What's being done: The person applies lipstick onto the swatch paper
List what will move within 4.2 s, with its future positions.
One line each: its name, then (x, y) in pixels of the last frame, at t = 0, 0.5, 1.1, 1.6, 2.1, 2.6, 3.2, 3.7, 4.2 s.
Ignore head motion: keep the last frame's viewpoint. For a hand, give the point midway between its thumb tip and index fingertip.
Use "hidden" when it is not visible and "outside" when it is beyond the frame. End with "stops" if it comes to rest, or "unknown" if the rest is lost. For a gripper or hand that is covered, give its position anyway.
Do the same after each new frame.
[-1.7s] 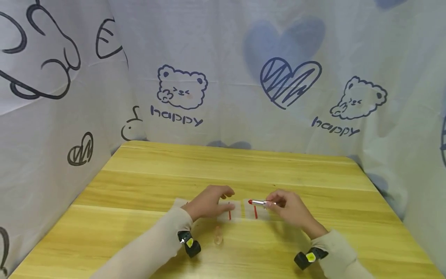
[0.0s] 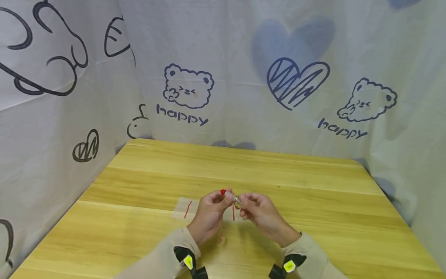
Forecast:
silver lipstick tube: (235, 200) (236, 199) (237, 199) (247, 194) (250, 202) (251, 204) (251, 203) (250, 202) (240, 214)
clear lipstick cap: (222, 237) (222, 237) (222, 237) (222, 237) (222, 237) (221, 237) (221, 236) (221, 227) (220, 216)
left hand: (231, 191) (230, 191) (231, 191) (231, 195) (225, 217) (224, 227) (222, 228) (222, 221) (223, 219)
right hand: (236, 196) (236, 197) (236, 200) (246, 196) (249, 202) (249, 203) (250, 202) (249, 200) (240, 210)

